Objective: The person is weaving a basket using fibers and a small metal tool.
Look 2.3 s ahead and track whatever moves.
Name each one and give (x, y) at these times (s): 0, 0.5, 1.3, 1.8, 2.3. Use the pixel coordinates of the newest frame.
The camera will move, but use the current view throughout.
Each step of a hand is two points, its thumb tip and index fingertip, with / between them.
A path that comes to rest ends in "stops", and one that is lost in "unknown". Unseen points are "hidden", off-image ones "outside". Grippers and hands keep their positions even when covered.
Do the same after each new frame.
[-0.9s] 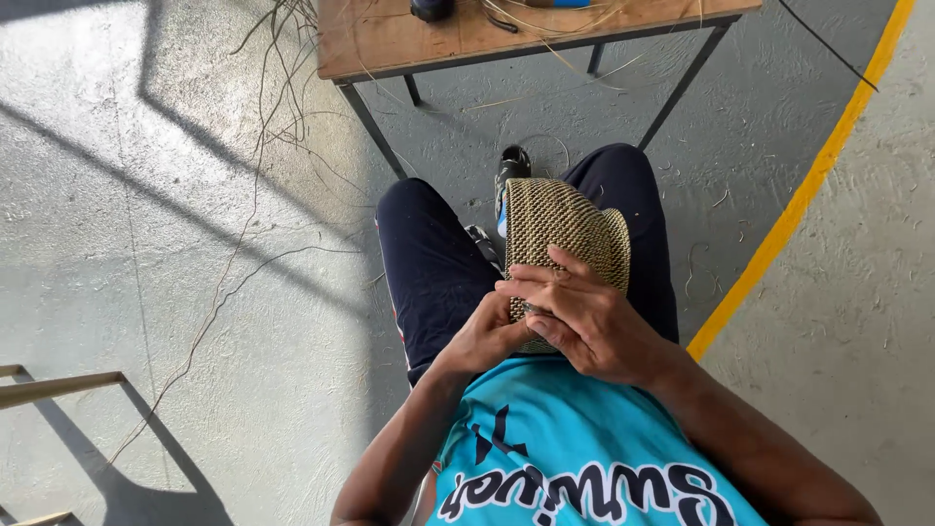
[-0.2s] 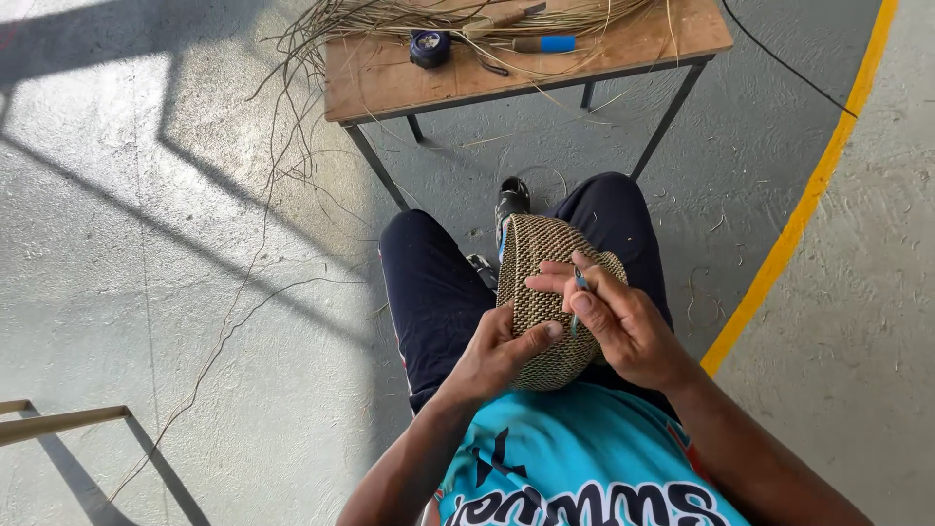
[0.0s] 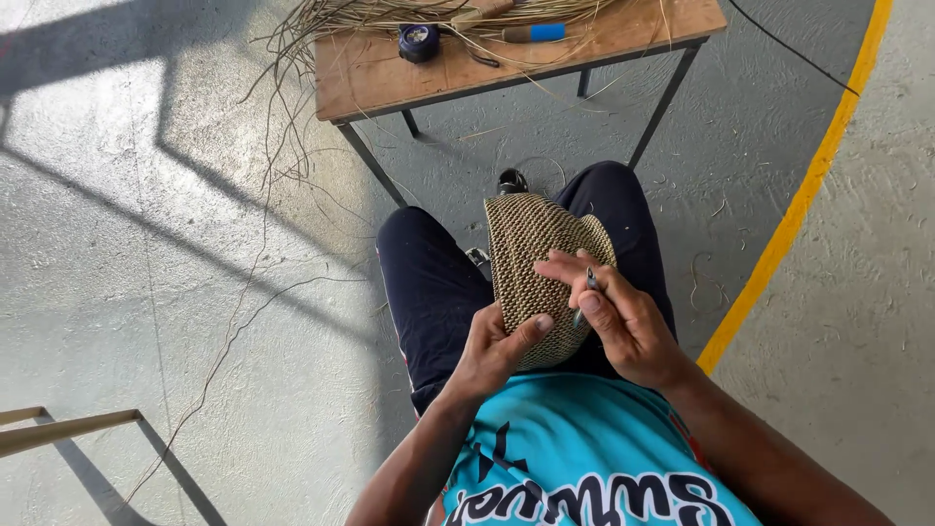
woven basket: (545, 278) (529, 268) (527, 287) (510, 259) (535, 277)
small metal tool: (589, 288) (601, 332) (582, 339) (587, 308) (587, 315)
left hand: (544, 320)/(552, 313) (529, 310)/(539, 299) (489, 270)/(518, 268) (520, 312)/(535, 300) (556, 352)/(565, 354)
right hand: (583, 296)/(570, 300) (601, 326)/(590, 332) (571, 344)/(565, 328) (574, 318)/(566, 286) (576, 323)/(567, 302)

